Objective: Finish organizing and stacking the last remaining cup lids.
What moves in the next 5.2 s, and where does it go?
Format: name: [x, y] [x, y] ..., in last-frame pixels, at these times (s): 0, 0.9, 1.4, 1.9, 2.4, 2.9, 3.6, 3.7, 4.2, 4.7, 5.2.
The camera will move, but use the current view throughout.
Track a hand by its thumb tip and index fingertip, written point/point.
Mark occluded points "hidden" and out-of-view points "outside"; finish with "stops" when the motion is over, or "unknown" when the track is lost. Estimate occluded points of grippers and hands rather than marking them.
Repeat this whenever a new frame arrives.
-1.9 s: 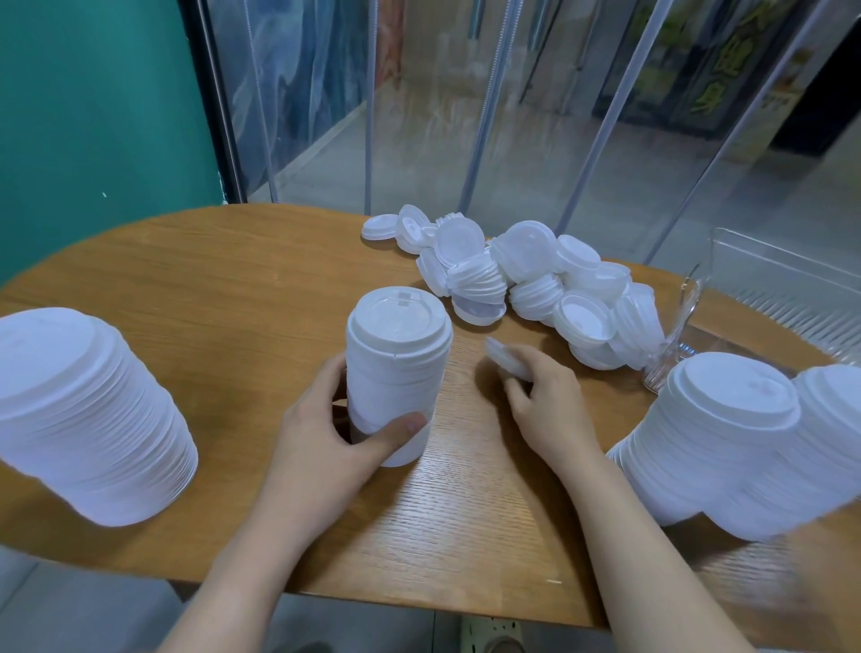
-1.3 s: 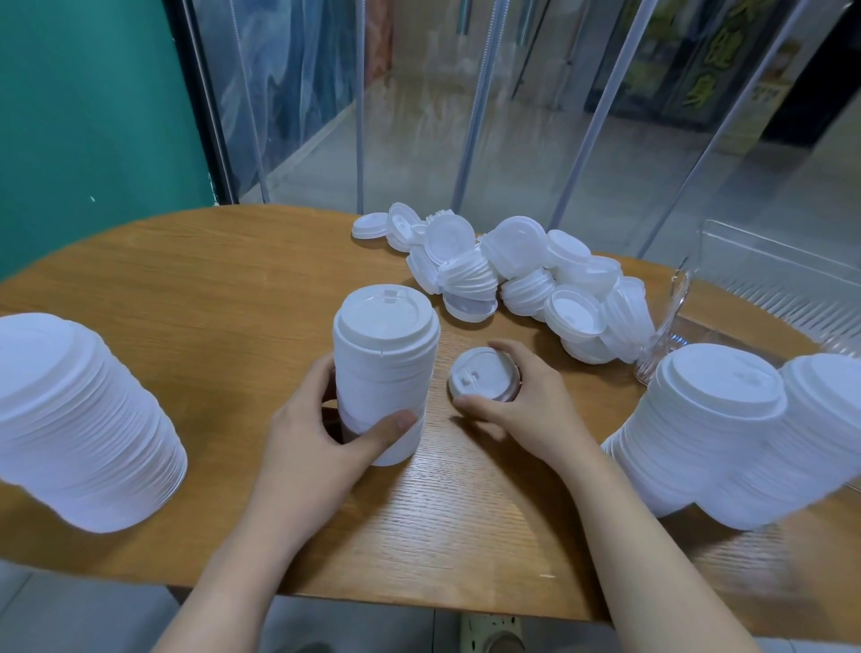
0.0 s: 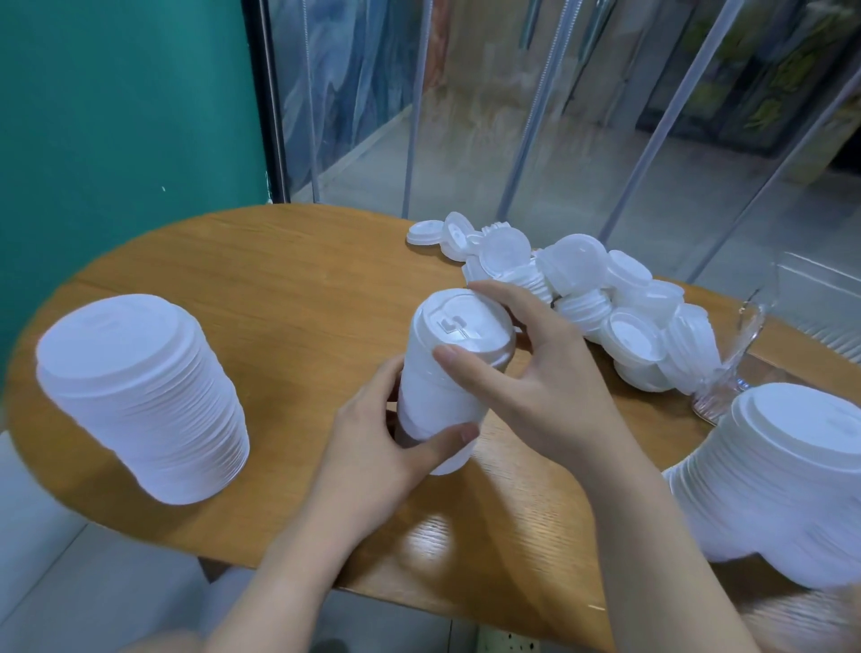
white plastic cup lid: [632, 337] [632, 337] [632, 337] [621, 337] [613, 337] [580, 347] [528, 371] [529, 371] [526, 381] [543, 340] [487, 300]
left hand: [475, 430]/[440, 359] [477, 433]/[444, 357] [476, 431]/[442, 363] [469, 441]/[440, 372] [479, 444]/[444, 374] [479, 449]/[447, 377] [476, 443]/[448, 375] [482, 441]/[447, 375] [478, 440]/[445, 376] [483, 443]/[448, 376] [471, 439]/[449, 374]
right hand: [441, 352]/[459, 290] [436, 352]/[462, 306] [438, 376]/[475, 293] [571, 335]/[588, 319] [598, 361]/[607, 333] [564, 358]/[558, 361] [554, 346]/[543, 333] [554, 345]/[546, 330] [495, 399]/[535, 346] [522, 350]/[551, 329] [474, 316]/[489, 294]

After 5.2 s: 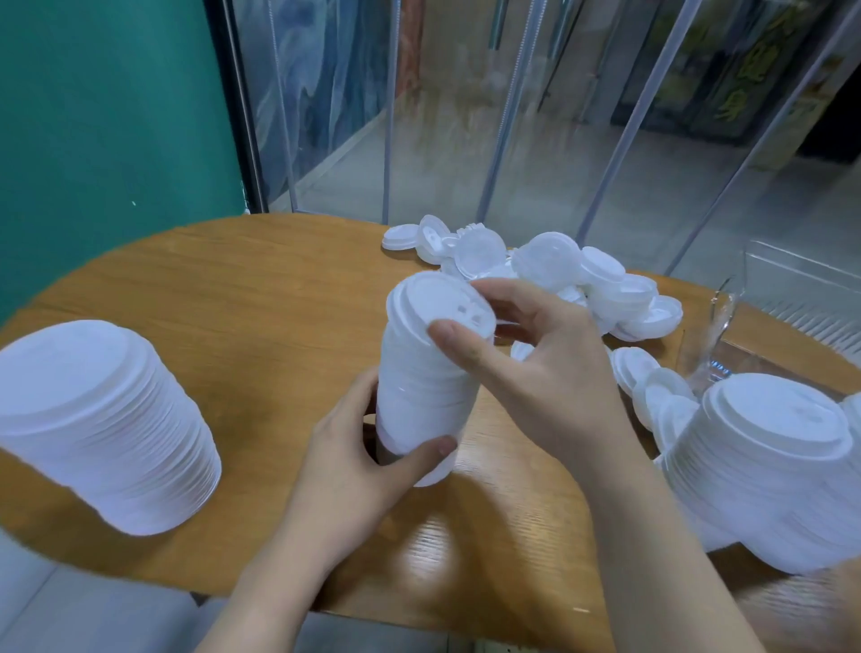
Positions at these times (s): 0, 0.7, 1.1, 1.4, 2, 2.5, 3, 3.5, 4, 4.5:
tall stack of white cup lids: [425, 388] [426, 392] [418, 389] [351, 373] [232, 335] [221, 332] stops
white plastic cup lid: [447, 308] [440, 331] [428, 327] [350, 306] [212, 266] [202, 266] stops
white plastic cup lid: [546, 347] [546, 347] [546, 347] [546, 347] [546, 347] [546, 347] [529, 372] [483, 390] [480, 404] [474, 409]
left hand: [447, 447]/[421, 382] [446, 456]/[401, 364] [391, 466]/[374, 404] [345, 478]/[330, 424] [273, 466]/[261, 408] [364, 447]/[357, 414] [430, 394]/[414, 358] [451, 424]/[437, 375] [453, 421]/[441, 382] [493, 438]/[460, 375]
right hand: [436, 325]/[453, 300] [467, 394]/[490, 302] [428, 469]/[431, 396] [364, 447]/[367, 367] [264, 407]/[260, 338] [485, 375]/[484, 360] [518, 410]/[514, 391] [510, 397]/[502, 378] [513, 416]/[506, 392] [514, 413]/[515, 389]

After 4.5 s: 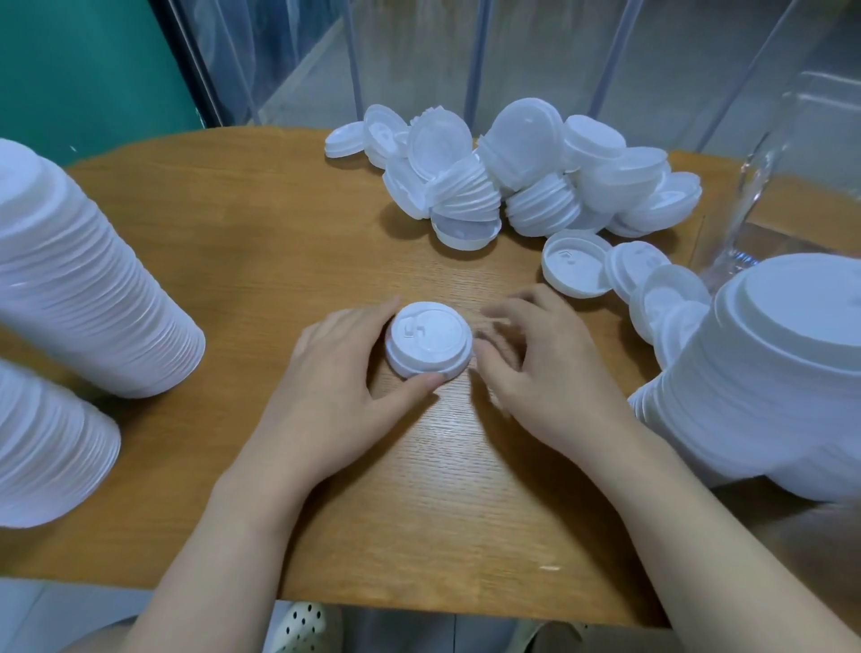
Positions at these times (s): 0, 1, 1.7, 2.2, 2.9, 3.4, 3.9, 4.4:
white plastic cup lid: [429, 341] [423, 348] [423, 348] [421, 350] [399, 361] hidden hidden hidden
white plastic cup lid: [577, 264] [505, 293] [507, 318] [505, 320] [433, 329] [417, 338] [399, 333] [400, 331]
white plastic cup lid: [405, 189] [405, 189] [405, 189] [405, 189] [405, 189] [405, 189] [405, 189] [391, 172]
left hand: [442, 376]/[407, 301] [435, 397]/[417, 318] [440, 393]/[416, 315] [438, 394]/[413, 317] [433, 395]/[389, 290] [438, 397]/[409, 299] [418, 388]/[389, 305] [417, 381]/[383, 304]
right hand: [475, 341]/[478, 311] [521, 299]/[515, 269] [485, 352]/[521, 302] [477, 350]/[525, 304] [422, 370]/[443, 299] [422, 364]/[424, 310] [398, 208]/[420, 180] [398, 178]/[404, 186]

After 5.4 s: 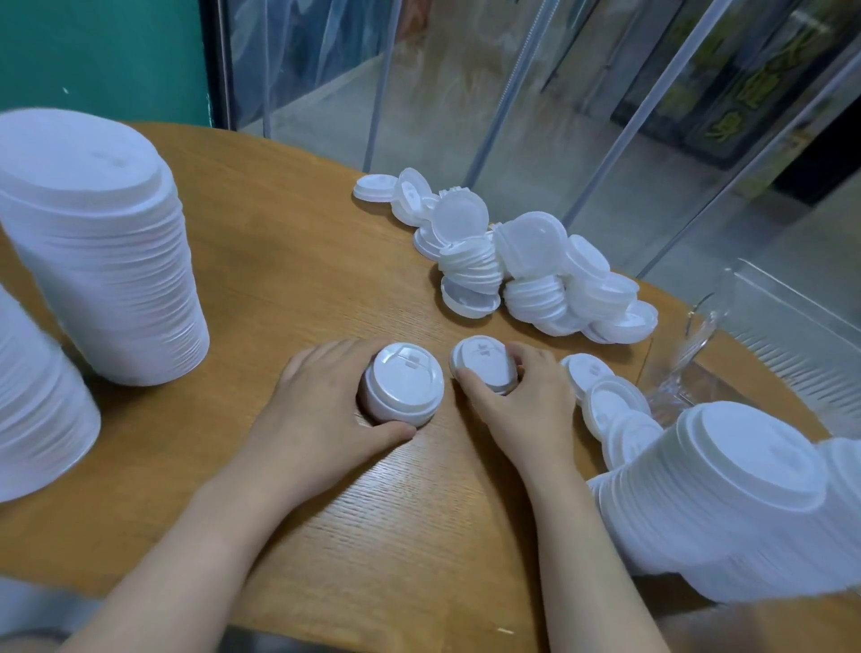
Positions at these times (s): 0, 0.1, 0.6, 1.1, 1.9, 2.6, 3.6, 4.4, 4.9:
white plastic cup lid: [484, 364] [487, 357] [425, 368] [412, 380] [408, 371] [409, 371] hidden hidden hidden
white plastic cup lid: [467, 248] [467, 248] [467, 248] [467, 248] [467, 248] [458, 247] [420, 350] [409, 370] [397, 365]
left hand: [419, 434]/[402, 352] [419, 433]/[402, 352] [419, 427]/[400, 345] [416, 429]/[398, 346] [424, 419]/[404, 341] [421, 414]/[398, 336] [417, 416]/[397, 345] [420, 420]/[404, 342] [413, 419]/[387, 341]
right hand: [459, 366]/[498, 348] [465, 359]/[501, 341] [410, 400]/[429, 337] [400, 405]/[414, 345] [455, 279]/[475, 257] [440, 259]/[479, 227] [420, 376]/[445, 331] [411, 401]/[425, 349] [447, 285]/[475, 259]

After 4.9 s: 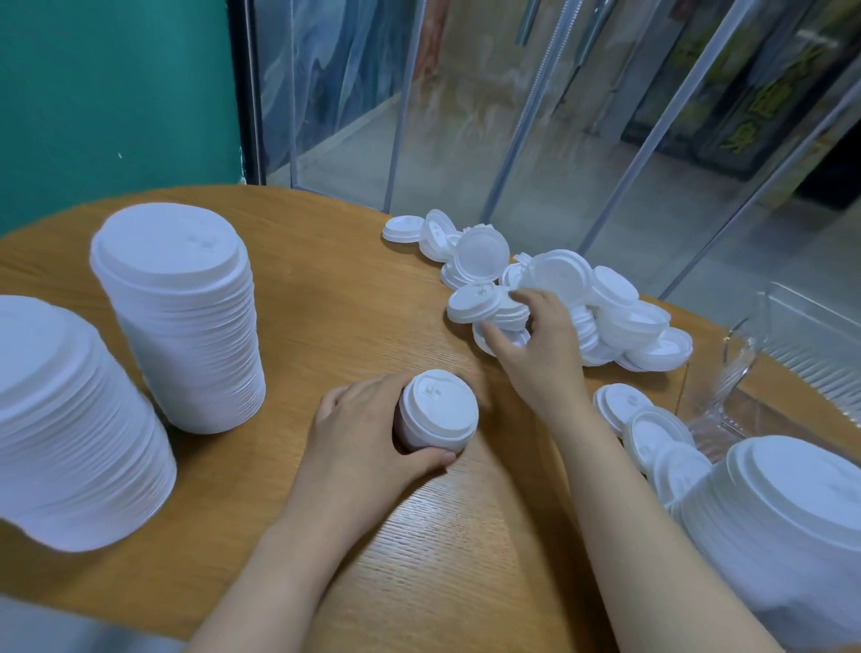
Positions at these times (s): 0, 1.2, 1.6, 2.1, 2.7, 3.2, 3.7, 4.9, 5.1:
white plastic cup lid: [474, 303] [453, 355] [446, 396] [440, 399] [437, 401] [441, 399] [439, 398] [439, 399] hidden
white plastic cup lid: [491, 341] [491, 341] [491, 341] [491, 341] [491, 341] [495, 340] [502, 347] [501, 360] [464, 383]
left hand: [459, 458]/[430, 382] [454, 448]/[416, 380] [455, 446]/[424, 380] [448, 449]/[421, 359] [451, 447]/[414, 351] [461, 443]/[421, 354] [459, 440]/[420, 358] stops
right hand: [482, 324]/[506, 297] [435, 384]/[468, 328] [437, 429]/[456, 368] [432, 436]/[449, 371] [444, 400]/[452, 360] [485, 355]/[491, 343] [517, 333]/[518, 332] [492, 377]/[512, 341] [464, 405]/[472, 360]

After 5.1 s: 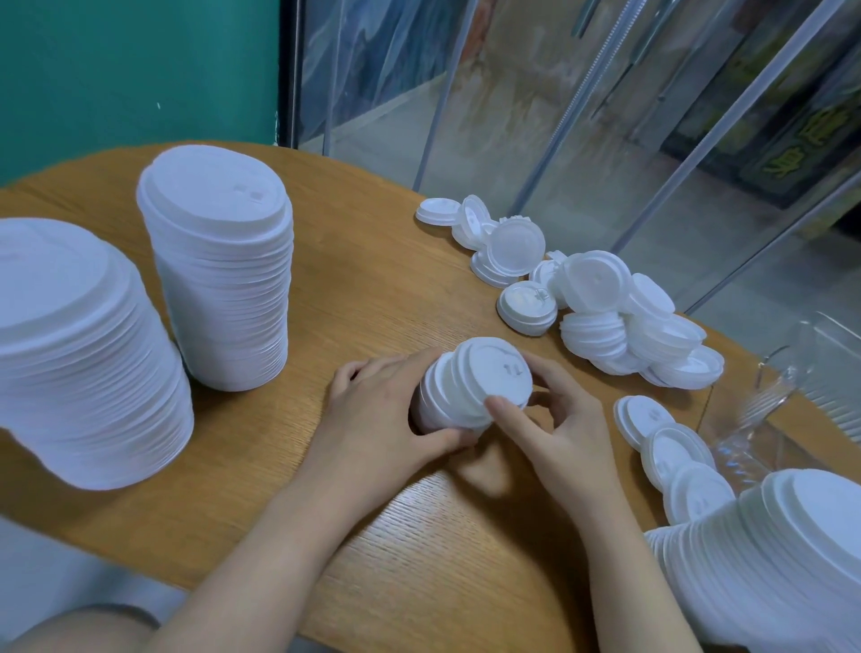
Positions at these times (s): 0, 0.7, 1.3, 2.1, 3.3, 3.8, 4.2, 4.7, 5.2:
white plastic cup lid: [492, 374] [465, 387] [465, 386] [465, 386] hidden hidden hidden hidden hidden
white plastic cup lid: [527, 303] [527, 303] [521, 299] [515, 305] [467, 384] stops
white plastic cup lid: hidden hidden hidden hidden [501, 311] [501, 311] [507, 309] [512, 308] [528, 306]
left hand: [481, 433]/[452, 348] [472, 433]/[447, 343] [480, 433]/[449, 339] [479, 435]/[447, 348] [479, 434]/[454, 358] [479, 438]/[448, 334] [483, 440]/[443, 330] [490, 429]/[454, 331] [493, 434]/[455, 341]
right hand: [490, 397]/[502, 352] [460, 409]/[473, 366] [508, 306]/[538, 283] [496, 303]/[521, 319] [451, 408]/[478, 353] [523, 322]/[538, 306] [481, 315]/[521, 301] [495, 314]/[520, 294] [513, 314]/[545, 287]

